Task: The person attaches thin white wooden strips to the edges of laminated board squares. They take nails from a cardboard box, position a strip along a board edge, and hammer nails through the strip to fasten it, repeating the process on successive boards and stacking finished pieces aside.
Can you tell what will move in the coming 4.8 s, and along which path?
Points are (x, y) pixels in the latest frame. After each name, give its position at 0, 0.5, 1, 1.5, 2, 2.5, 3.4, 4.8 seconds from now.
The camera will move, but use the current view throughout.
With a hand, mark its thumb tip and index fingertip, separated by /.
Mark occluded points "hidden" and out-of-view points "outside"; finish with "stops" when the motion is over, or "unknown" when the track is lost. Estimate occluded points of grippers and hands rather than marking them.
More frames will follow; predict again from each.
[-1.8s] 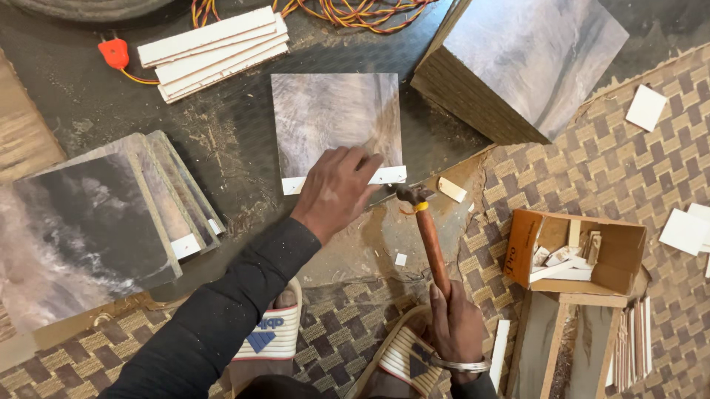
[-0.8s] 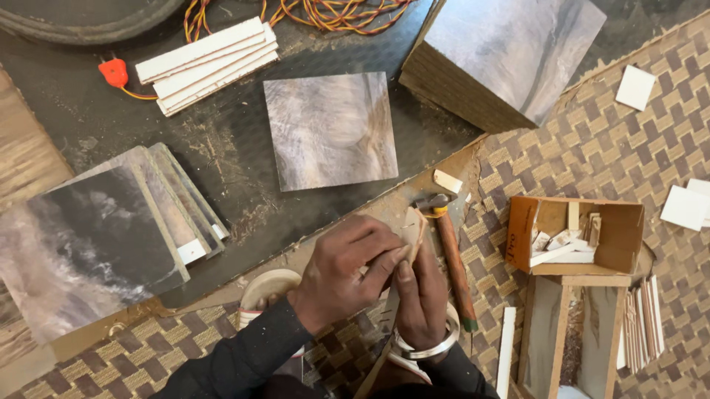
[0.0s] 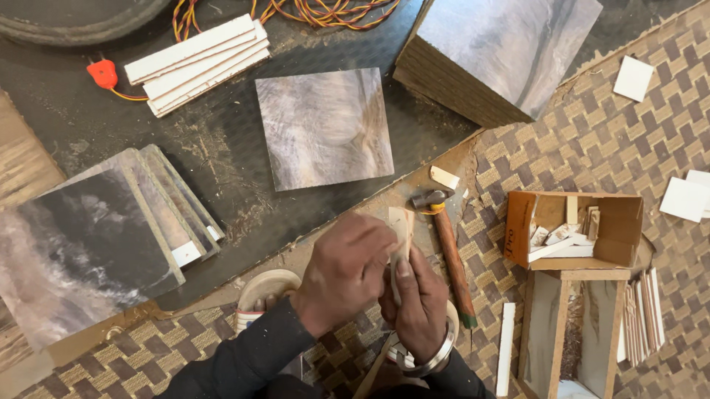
thin white wooden strip: (399, 250) (400, 255) (399, 256) (402, 259) (403, 256) (397, 249) (387, 234) (393, 229)
left hand: (389, 246)/(389, 241) (388, 245)/(388, 240) (390, 245)/(389, 242) (392, 248)/(391, 248) (391, 248)/(391, 241) (387, 242)/(383, 251) (383, 222)/(384, 226) (361, 241)/(359, 244)
right hand: (403, 262)/(385, 249) (402, 264)/(385, 260) (404, 265)/(385, 253) (402, 266)/(389, 262) (404, 262)/(389, 256) (397, 259)/(384, 247) (387, 246)/(373, 232) (391, 238)/(379, 219)

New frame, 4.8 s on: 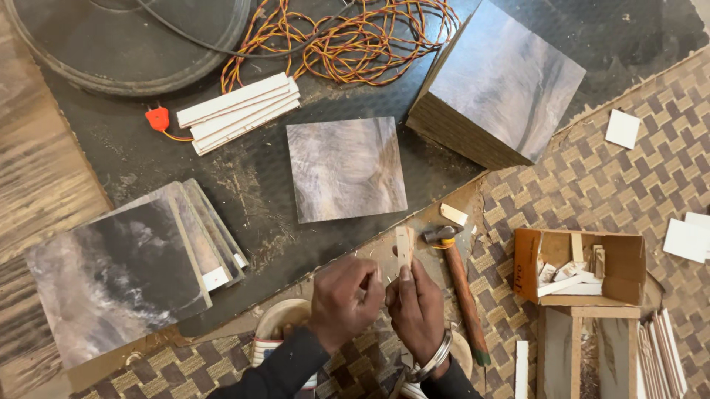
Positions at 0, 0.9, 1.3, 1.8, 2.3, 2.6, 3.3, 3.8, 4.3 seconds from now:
thin white wooden strip: (405, 263) (398, 269) (394, 268) (399, 265) (393, 268) (395, 269) (405, 269) (400, 250) (378, 233)
left hand: (376, 272)/(374, 275) (385, 236)/(382, 237) (386, 242)/(382, 241) (393, 251)/(385, 246) (383, 236)/(383, 245) (381, 239)/(375, 245) (359, 229)/(352, 239) (403, 258)/(389, 227) (385, 235)/(378, 212)
right hand: (404, 271)/(392, 254) (397, 277)/(382, 270) (394, 276)/(379, 275) (401, 276)/(392, 255) (395, 281)/(390, 255) (397, 280)/(387, 265) (406, 279)/(396, 256) (396, 262)/(384, 246) (377, 267)/(383, 227)

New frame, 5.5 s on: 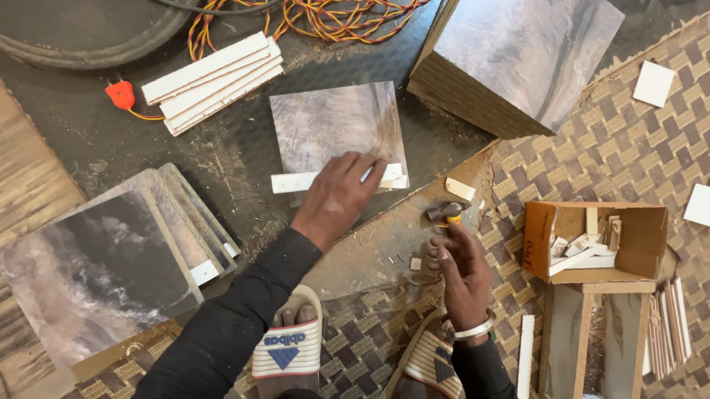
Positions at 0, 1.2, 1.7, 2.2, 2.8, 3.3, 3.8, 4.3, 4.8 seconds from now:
wooden-handled hammer: (457, 238) (466, 257) (459, 261) (450, 267) (446, 268) (445, 268) (443, 272) (439, 276) (443, 255)
thin white wooden strip: (336, 178) (349, 187) stops
left hand: (363, 180)/(378, 160) (342, 207)/(326, 177) (275, 235)/(262, 212) (257, 212)/(261, 187) (262, 204)/(259, 199) (273, 215)/(278, 192) (313, 231)/(317, 221) (391, 201)/(395, 193) (391, 181)/(386, 180)
right hand: (443, 251)/(453, 223) (461, 279)/(485, 261) (458, 283)/(471, 266) (444, 289)/(451, 271) (438, 291)/(447, 272) (437, 291)/(447, 271) (437, 294)/(442, 277) (439, 295)/(419, 289) (433, 283)/(424, 275)

